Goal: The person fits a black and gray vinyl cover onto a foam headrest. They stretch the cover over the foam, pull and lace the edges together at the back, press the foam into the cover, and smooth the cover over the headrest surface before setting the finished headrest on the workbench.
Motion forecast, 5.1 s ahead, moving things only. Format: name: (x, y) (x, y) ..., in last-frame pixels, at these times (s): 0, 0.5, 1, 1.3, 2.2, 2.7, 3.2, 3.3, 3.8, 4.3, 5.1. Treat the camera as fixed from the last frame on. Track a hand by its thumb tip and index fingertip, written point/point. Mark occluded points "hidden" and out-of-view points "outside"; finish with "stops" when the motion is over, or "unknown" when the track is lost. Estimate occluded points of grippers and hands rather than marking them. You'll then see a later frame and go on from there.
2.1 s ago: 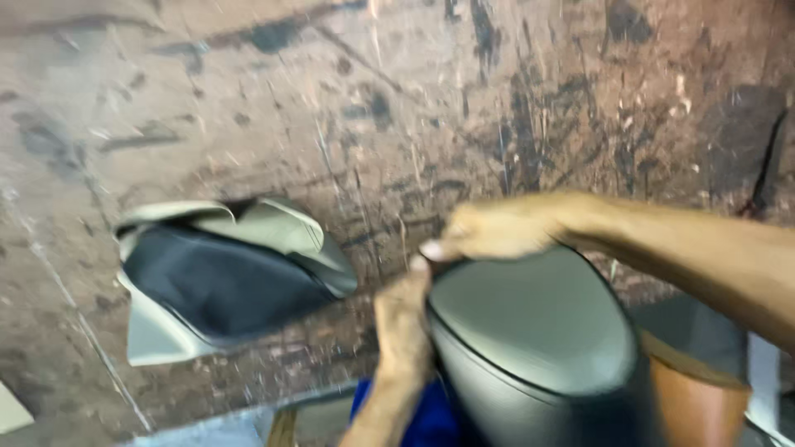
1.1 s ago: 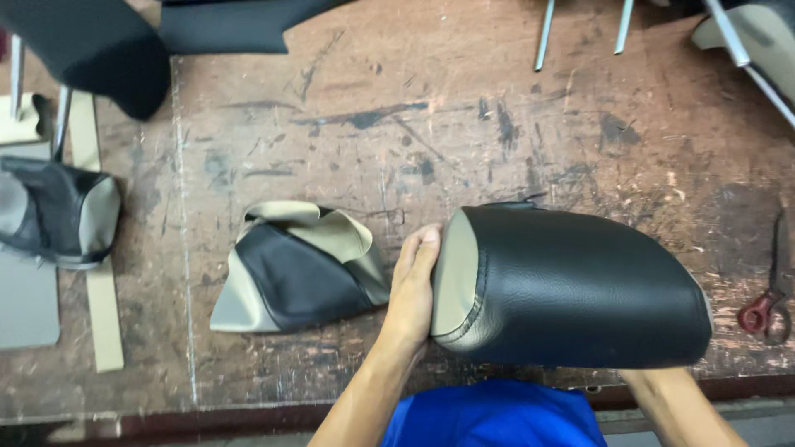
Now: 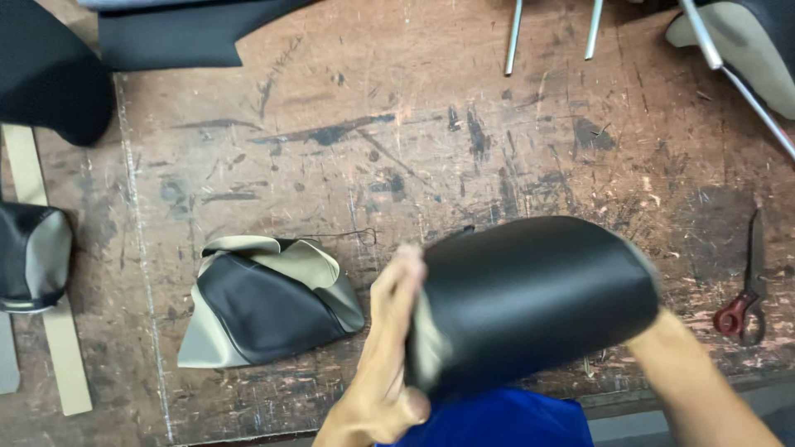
headrest with black and gray vinyl cover: (532, 304) (526, 410) (515, 421) (518, 434) (514, 410) (526, 437) (528, 435) (524, 433) (476, 422) (488, 355) (493, 335)
left hand: (431, 410)/(422, 265) outside/(513, 318) outside/(503, 354) (515, 354)/(498, 358) (482, 303)/(497, 313) (485, 320)/(489, 330) (470, 299)/(477, 313) (466, 297)/(473, 321) (420, 295)/(434, 328) (412, 288)/(418, 253) (475, 305)/(454, 268)
right hand: (563, 268)/(532, 277) (479, 288)/(463, 290) outside/(529, 343) (528, 357)/(532, 348) (541, 311)/(501, 298) (497, 316)/(497, 330) (477, 302)/(487, 331) (472, 302)/(477, 329) (441, 282)/(442, 308) (550, 325)/(510, 324) (529, 330)/(511, 336)

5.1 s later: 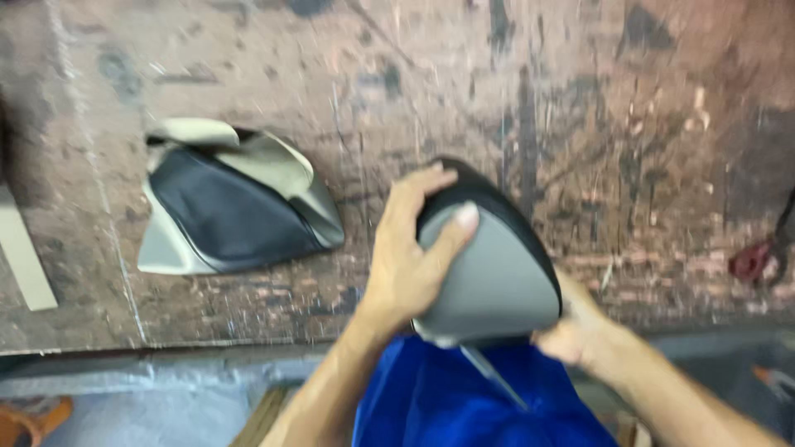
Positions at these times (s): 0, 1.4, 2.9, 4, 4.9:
headrest with black and gray vinyl cover: (487, 258) (465, 277) (514, 334) (555, 351) (565, 361)
left hand: (471, 218)/(451, 175) (428, 177)/(442, 173) (427, 236)/(444, 231) (436, 274)/(455, 301) (434, 265)/(459, 299)
right hand: (526, 258)/(505, 263) (484, 189)/(474, 188) (506, 197)/(474, 181) (431, 212)/(479, 250) (458, 220)/(475, 262)

